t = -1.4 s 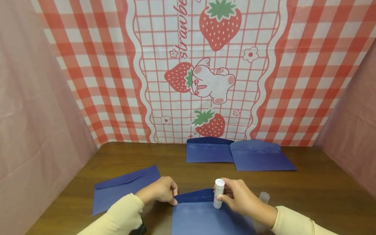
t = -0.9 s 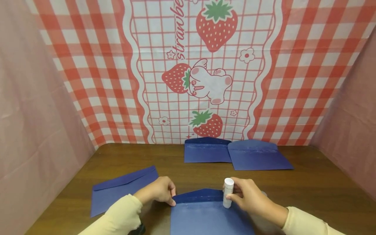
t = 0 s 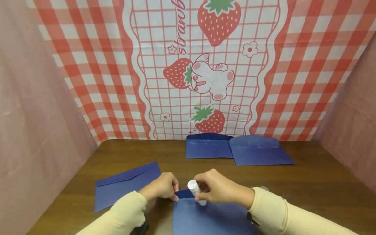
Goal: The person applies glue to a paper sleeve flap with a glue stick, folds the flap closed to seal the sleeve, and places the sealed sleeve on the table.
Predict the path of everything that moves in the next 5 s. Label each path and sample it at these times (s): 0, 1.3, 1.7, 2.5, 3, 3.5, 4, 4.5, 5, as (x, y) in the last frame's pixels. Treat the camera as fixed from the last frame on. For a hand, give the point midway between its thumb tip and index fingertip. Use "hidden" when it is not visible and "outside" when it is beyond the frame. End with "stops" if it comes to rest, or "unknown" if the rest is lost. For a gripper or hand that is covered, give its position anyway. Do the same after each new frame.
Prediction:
white glue stick: (197, 193) (204, 190) (216, 189) (239, 183) (231, 163) (230, 164) (224, 170) (226, 191) (225, 193)
blue paper envelope: (213, 217) (212, 216) (213, 216) (210, 211) (200, 205) (202, 205) (205, 210) (207, 213) (205, 211)
left hand: (180, 198) (179, 196) (179, 196) (178, 190) (174, 186) (179, 181) (181, 189) (182, 200) (194, 193)
right hand: (197, 193) (204, 188) (217, 187) (238, 181) (231, 158) (229, 159) (223, 164) (223, 185) (223, 190)

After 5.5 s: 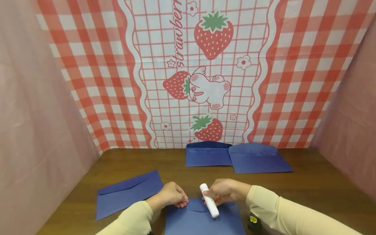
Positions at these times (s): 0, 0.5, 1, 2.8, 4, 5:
white glue stick: (209, 200) (206, 201) (215, 199) (224, 199) (202, 197) (215, 198)
left hand: (191, 201) (199, 201) (198, 201) (204, 204) (191, 201) (189, 200)
right hand: (207, 196) (204, 198) (213, 196) (217, 196) (202, 193) (213, 195)

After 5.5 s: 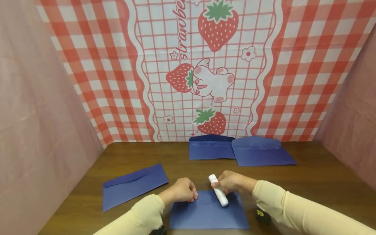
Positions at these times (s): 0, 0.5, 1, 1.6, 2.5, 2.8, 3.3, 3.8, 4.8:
white glue stick: (219, 191) (228, 191) (228, 189) (231, 191) (251, 181) (250, 182) (247, 182) (248, 183) (244, 184)
blue paper envelope: (208, 210) (207, 209) (207, 209) (208, 210) (209, 210) (209, 208) (209, 208) (202, 205) (144, 182)
left hand: (198, 196) (198, 196) (191, 195) (192, 191) (186, 198) (187, 198) (186, 198) (180, 200) (125, 174)
right hand: (217, 188) (226, 188) (226, 187) (229, 188) (246, 176) (248, 176) (245, 176) stops

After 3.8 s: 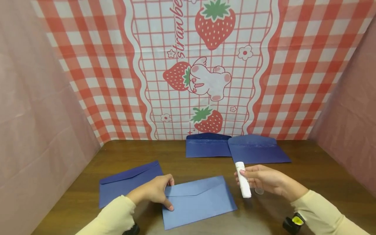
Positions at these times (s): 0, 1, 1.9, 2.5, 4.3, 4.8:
blue paper envelope: (198, 202) (141, 179) (130, 181) stops
blue paper envelope: (208, 146) (208, 146) (208, 146) (208, 146) (205, 190) hidden
left hand: (176, 197) (122, 172) (116, 174) (186, 154) (187, 208) unknown

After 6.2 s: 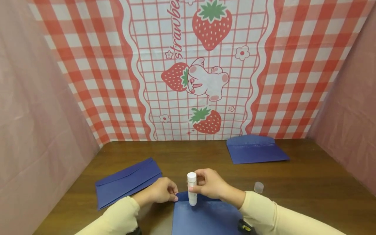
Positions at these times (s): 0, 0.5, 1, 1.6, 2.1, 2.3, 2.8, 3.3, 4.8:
white glue stick: (192, 189) (180, 192) (181, 193) (181, 191) (179, 192) (181, 191) (188, 193) (205, 193) (199, 188)
right hand: (192, 185) (180, 189) (182, 190) (180, 188) (180, 189) (181, 190) (189, 192) (205, 192) (198, 189)

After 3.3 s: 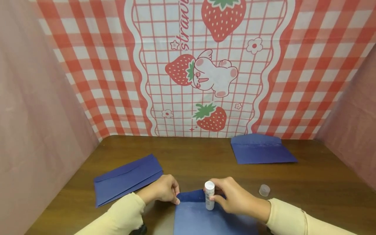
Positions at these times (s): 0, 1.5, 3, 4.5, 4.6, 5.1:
white glue stick: (210, 196) (204, 191) (212, 199) (244, 199) (241, 200) (186, 194)
right hand: (210, 195) (203, 192) (212, 198) (244, 198) (239, 197) (186, 194)

